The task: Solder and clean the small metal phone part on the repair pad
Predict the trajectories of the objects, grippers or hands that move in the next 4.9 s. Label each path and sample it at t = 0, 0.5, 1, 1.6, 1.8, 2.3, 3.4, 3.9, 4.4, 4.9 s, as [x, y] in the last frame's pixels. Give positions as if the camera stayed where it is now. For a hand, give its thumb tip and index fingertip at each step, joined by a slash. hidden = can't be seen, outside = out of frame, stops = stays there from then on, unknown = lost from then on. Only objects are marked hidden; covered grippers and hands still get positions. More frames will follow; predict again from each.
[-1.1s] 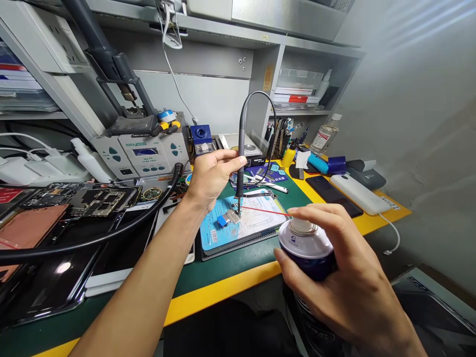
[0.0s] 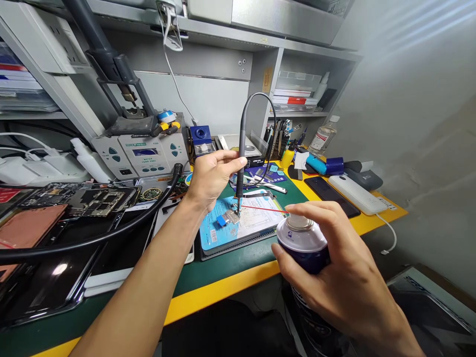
blue spray can with red straw: [309, 276] [308, 279] [310, 281] [308, 285] [307, 285] [308, 285] [314, 287] [308, 285] [308, 281] [307, 285]
right hand: [286, 241]/[288, 210] [284, 245]/[284, 212] [286, 246]/[284, 212] [285, 251]/[283, 217] [283, 249]/[281, 216] [283, 249]/[283, 215] [290, 247]/[293, 211] [284, 248]/[286, 212] [283, 242]/[286, 208] [281, 238]/[287, 204]

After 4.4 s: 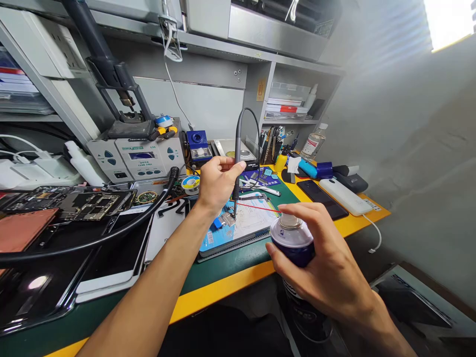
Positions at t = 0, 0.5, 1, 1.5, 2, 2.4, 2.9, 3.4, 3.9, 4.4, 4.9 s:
blue spray can with red straw: [299, 275] [298, 278] [301, 284] [301, 278] [300, 280] [301, 279] [424, 212] [369, 128] [333, 144] [335, 143] [336, 140]
right hand: [277, 241]/[278, 207] [275, 236]/[280, 204] [278, 229]/[286, 202] [278, 235]/[284, 205] [278, 237]/[285, 207] [280, 236]/[287, 205] [404, 159]/[450, 120] [389, 88]/[404, 77] [343, 117]/[349, 111] [344, 116]/[348, 111] unknown

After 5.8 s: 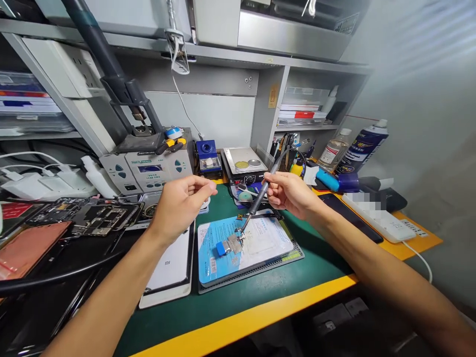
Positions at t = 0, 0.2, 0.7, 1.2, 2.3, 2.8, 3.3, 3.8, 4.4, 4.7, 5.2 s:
black soldering iron: [264, 189] [265, 189] [261, 192] [244, 187] [226, 188] [225, 181] [228, 191] [225, 193] stops
blue-handled double-ended brush: hidden hidden hidden hidden hidden [346, 126] [279, 219] [285, 241] [276, 274] [273, 277] [271, 280]
left hand: [217, 187]/[216, 189] [221, 190]/[219, 192] [225, 188]/[221, 191] [253, 182]/[237, 173] [242, 175]/[228, 175] [238, 172]/[229, 176] [239, 178]/[233, 182] [234, 179]/[231, 187] stops
right hand: [261, 175]/[272, 184] [260, 174]/[274, 185] [259, 174]/[271, 187] [230, 170]/[257, 178] [304, 128]/[304, 130] [358, 109]/[354, 120] [273, 222]/[278, 228] [268, 246]/[258, 246] [261, 264]/[252, 259] [259, 270]/[250, 264] [256, 269]/[246, 263]

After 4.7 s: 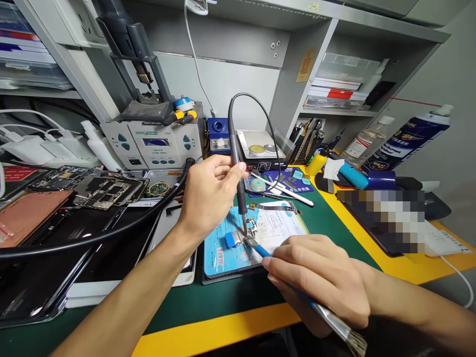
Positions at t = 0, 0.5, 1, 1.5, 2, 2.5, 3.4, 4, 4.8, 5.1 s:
blue-handled double-ended brush: [296, 286] [293, 288] [299, 277] [295, 289] [295, 277] [294, 294] [293, 274] [297, 284] [302, 204] [298, 205]
right hand: [277, 272]/[267, 265] [273, 271]/[262, 263] [275, 268]/[264, 265] [278, 270]/[268, 265] [274, 267]/[263, 262] [274, 275]/[266, 271] [276, 266]/[264, 259] [277, 269]/[267, 262] [290, 202]/[295, 213] [284, 201]/[288, 213]

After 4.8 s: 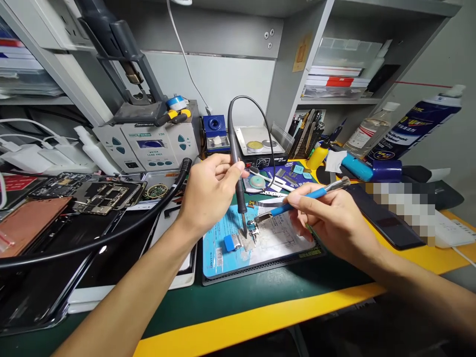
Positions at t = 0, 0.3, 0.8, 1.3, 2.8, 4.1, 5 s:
blue-handled double-ended brush: [301, 200] [297, 202] [287, 212] [294, 197] [306, 264] [302, 262] [301, 206]
left hand: [247, 162]/[244, 167] [249, 163]/[245, 167] [247, 162]/[243, 167] [242, 163]/[244, 173] [236, 166]/[242, 172] [234, 167]/[239, 177] [239, 167]/[239, 177]
right hand: [289, 198]/[294, 209] [282, 197]/[287, 210] [270, 215]/[279, 225] [281, 196]/[286, 210] [279, 257]/[268, 257] [280, 253]/[269, 257] [283, 207]/[283, 216]

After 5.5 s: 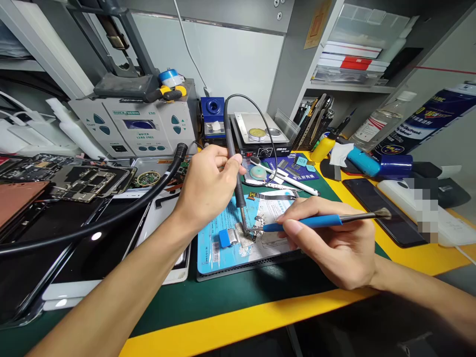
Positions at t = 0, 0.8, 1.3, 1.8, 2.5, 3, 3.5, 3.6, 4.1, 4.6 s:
blue-handled double-ended brush: [316, 222] [311, 214] [307, 208] [304, 210] [302, 204] [300, 207] [301, 204] [303, 203] [300, 204] [297, 205]
left hand: [244, 155]/[240, 161] [246, 156]/[240, 162] [247, 154]/[239, 161] [245, 156]/[240, 161] [249, 155]/[233, 155] [251, 156]/[231, 154] [249, 157]/[230, 155] [249, 156]/[229, 156] [248, 157]/[226, 156] [251, 154]/[241, 159]
right hand: [288, 219]/[282, 231] [286, 214]/[283, 224] [283, 208]/[283, 221] [283, 209]/[284, 224] [285, 202]/[286, 214] [279, 207]/[280, 220] [282, 204]/[282, 215] [283, 201]/[283, 213] [279, 206]/[280, 215] [278, 206]/[279, 218]

